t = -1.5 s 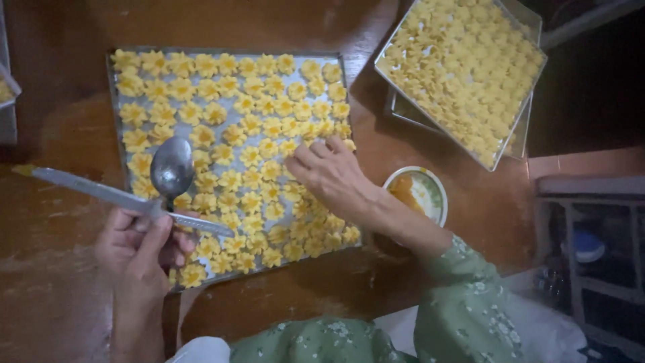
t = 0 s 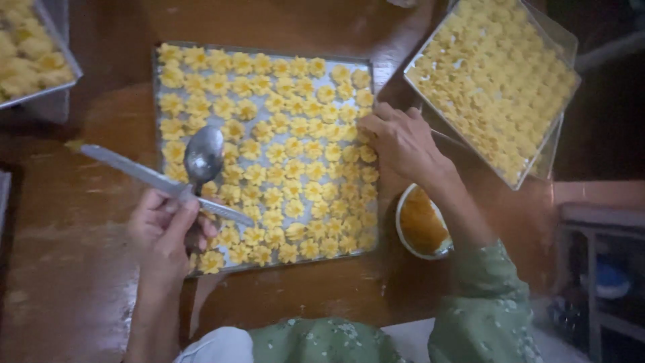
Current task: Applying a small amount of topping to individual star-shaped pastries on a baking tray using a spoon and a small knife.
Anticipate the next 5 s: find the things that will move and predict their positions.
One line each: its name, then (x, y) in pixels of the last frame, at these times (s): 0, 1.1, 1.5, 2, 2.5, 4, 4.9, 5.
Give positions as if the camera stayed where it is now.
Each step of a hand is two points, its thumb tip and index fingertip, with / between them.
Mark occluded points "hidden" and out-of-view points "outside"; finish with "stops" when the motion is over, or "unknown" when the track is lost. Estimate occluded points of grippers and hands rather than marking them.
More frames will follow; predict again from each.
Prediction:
yellow star-shaped pastry: hidden hidden (299, 128) (313, 113) (360, 135) hidden hidden hidden
right hand: (369, 142)/(364, 132) (346, 138)/(337, 120) (308, 138)/(300, 120) (316, 124)/(310, 105) (361, 139)/(363, 127) (342, 119)/(342, 100) (375, 137)/(378, 130) (369, 141)/(375, 129)

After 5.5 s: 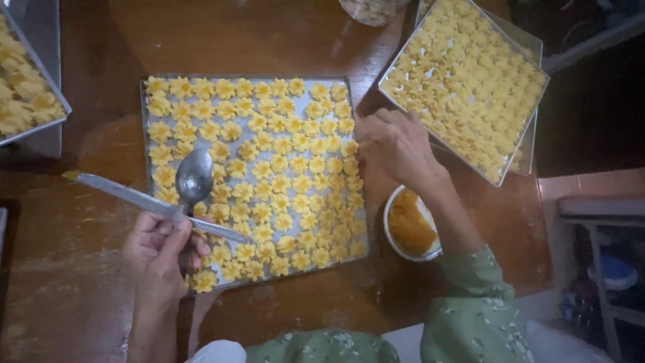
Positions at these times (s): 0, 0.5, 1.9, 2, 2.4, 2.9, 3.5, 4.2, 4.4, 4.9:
metal spoon: (193, 187) (212, 180) (210, 194) (192, 194) (160, 204) (162, 210) (131, 188) (203, 184) (210, 186) (189, 179)
small metal knife: (159, 208) (172, 200) (295, 198) (307, 202) (339, 179) (330, 204) (316, 204) (275, 187) (272, 181) (274, 197)
left hand: (187, 221)/(181, 222) (203, 217)/(196, 214) (197, 229)/(192, 212) (178, 233)/(173, 219) (159, 250)/(146, 234) (157, 255)/(145, 239) (119, 237)/(115, 220) (190, 218)/(191, 210) (196, 223)/(197, 206) (176, 220)/(176, 205)
right hand: (375, 136)/(376, 139) (262, 246)/(251, 204) (336, 226)/(323, 199) (350, 229)/(336, 204) (357, 234)/(354, 189) (353, 238)/(356, 216) (348, 222)/(346, 205) (309, 204)/(307, 203) (304, 197)/(296, 196) (305, 211)/(298, 204)

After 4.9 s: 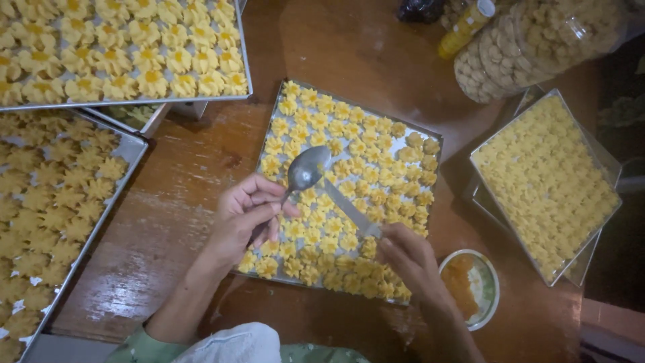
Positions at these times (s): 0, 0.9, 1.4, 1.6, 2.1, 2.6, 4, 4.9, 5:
metal spoon: (302, 175) (301, 177) (305, 180) (304, 180) (304, 179) (307, 183) (283, 174) (272, 171) (266, 168)
small metal knife: (357, 217) (369, 202) (370, 203) (368, 203) (369, 203) (373, 201) (434, 152) (410, 128) (414, 133)
left hand: (279, 206)/(282, 192) (277, 202)/(282, 196) (279, 202)/(286, 198) (280, 202)/(285, 198) (279, 204)/(286, 199) (283, 206)/(288, 201) (264, 200)/(263, 194) (253, 200)/(254, 188) (248, 198)/(247, 184)
right hand: (382, 239)/(375, 231) (407, 230)/(400, 217) (402, 231)/(395, 217) (400, 231)/(395, 215) (397, 231)/(395, 218) (400, 229)/(398, 214) (444, 172)/(444, 177) (427, 152)/(428, 144) (430, 162)/(431, 152)

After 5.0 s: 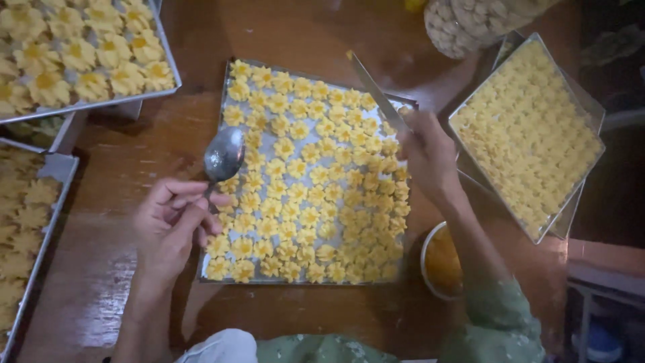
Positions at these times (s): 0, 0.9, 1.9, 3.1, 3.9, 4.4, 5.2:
metal spoon: (221, 164) (204, 164) stops
small metal knife: (383, 103) (315, 177) (302, 167) (306, 172) (299, 185) (300, 181) (274, 184)
left hand: (205, 201)/(203, 186) (186, 201)/(187, 185) (185, 204)/(187, 187) stops
right hand: (404, 133)/(404, 122) (345, 188)/(336, 181) (342, 176)/(326, 170) (350, 186)/(332, 176) (345, 196)/(324, 191) (347, 195)/(329, 188) (323, 191)/(301, 190)

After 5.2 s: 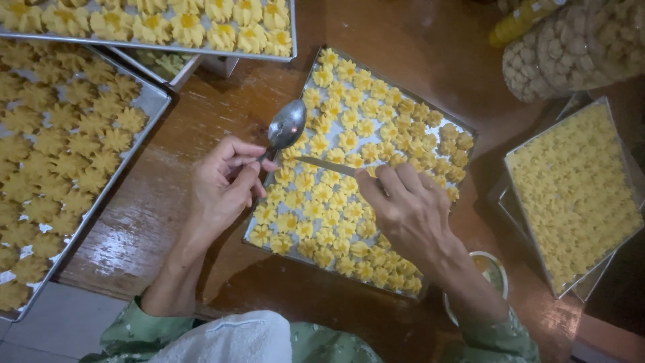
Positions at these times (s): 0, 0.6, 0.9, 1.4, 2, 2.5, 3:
metal spoon: (282, 133) (281, 133) (283, 132) (279, 129) (303, 163) (325, 173) (332, 178)
small metal knife: (343, 169) (339, 168) (358, 183) (343, 209) (342, 203) (354, 206) (385, 209)
left hand: (255, 166)/(261, 151) (255, 165)/(262, 150) (254, 165)/(261, 149) (254, 164)/(259, 148) (277, 193)/(282, 181) (293, 201)/(303, 196) (304, 208)/(309, 194)
right hand: (388, 188)/(367, 181) (384, 189)/(365, 181) (404, 209)/(388, 196) (389, 228)/(372, 221) (387, 227)/(365, 212) (392, 225)/(378, 219) (407, 223)/(397, 217)

